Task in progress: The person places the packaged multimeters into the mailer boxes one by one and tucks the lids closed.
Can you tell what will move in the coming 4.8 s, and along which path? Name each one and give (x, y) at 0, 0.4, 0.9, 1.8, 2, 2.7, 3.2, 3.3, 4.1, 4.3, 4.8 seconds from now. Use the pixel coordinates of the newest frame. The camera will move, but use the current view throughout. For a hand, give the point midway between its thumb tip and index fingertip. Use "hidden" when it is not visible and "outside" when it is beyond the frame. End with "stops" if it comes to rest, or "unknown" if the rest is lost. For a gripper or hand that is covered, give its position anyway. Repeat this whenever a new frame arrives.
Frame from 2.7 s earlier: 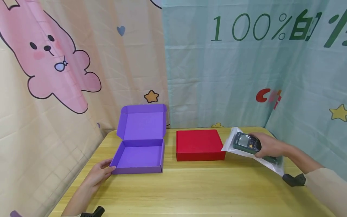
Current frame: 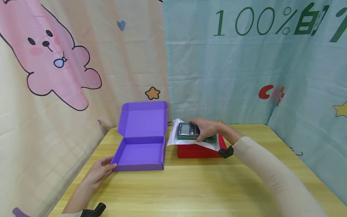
multimeter in plastic bag: (194, 134) (182, 137) (172, 141) (162, 141) (157, 143) (141, 146) (143, 152) stops
left hand: (113, 162) (113, 162) (113, 162) (113, 161) (113, 162) (114, 162) (113, 161) (113, 162) (113, 161) (112, 160) (115, 142)
right hand: (191, 133) (180, 136) (168, 139) (157, 141) (154, 143) (139, 148) (138, 151) (137, 153) (137, 153) (138, 152) (143, 139)

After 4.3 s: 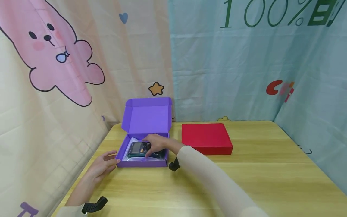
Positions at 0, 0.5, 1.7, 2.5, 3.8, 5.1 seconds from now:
left hand: (116, 157) (118, 138) (120, 122) (126, 127) (125, 133) (122, 140)
right hand: (141, 149) (147, 136) (168, 118) (163, 122) (160, 130) (162, 136)

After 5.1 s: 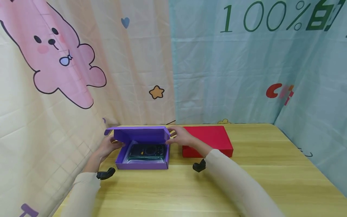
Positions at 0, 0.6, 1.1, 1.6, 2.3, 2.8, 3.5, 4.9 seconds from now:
purple mailer box: (143, 146) (143, 151) (142, 151) (143, 151) (142, 153) stops
left hand: (123, 142) (110, 143) (109, 144) (111, 149) (114, 152) (116, 155) (117, 159) (115, 167)
right hand: (163, 138) (165, 141) (164, 142) (164, 148) (164, 151) (163, 156) (157, 161) (152, 163)

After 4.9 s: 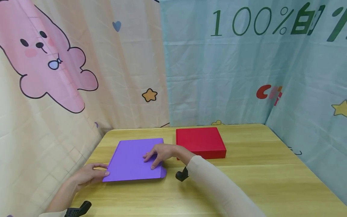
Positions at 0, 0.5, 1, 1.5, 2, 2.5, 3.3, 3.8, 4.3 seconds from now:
left hand: (107, 172) (107, 172) (110, 162) (122, 167) (122, 168) (122, 167) (122, 167) (121, 168) (116, 169)
right hand: (145, 167) (145, 166) (155, 160) (165, 164) (161, 175) (159, 175) (159, 175) (155, 167) (153, 167)

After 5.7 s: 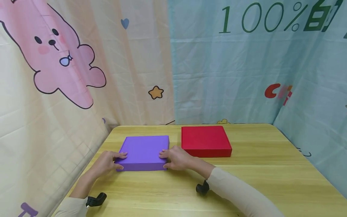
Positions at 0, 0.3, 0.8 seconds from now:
purple mailer box: (144, 153) (145, 150) (147, 142)
left hand: (123, 164) (125, 159) (128, 151)
right hand: (159, 162) (160, 158) (160, 151)

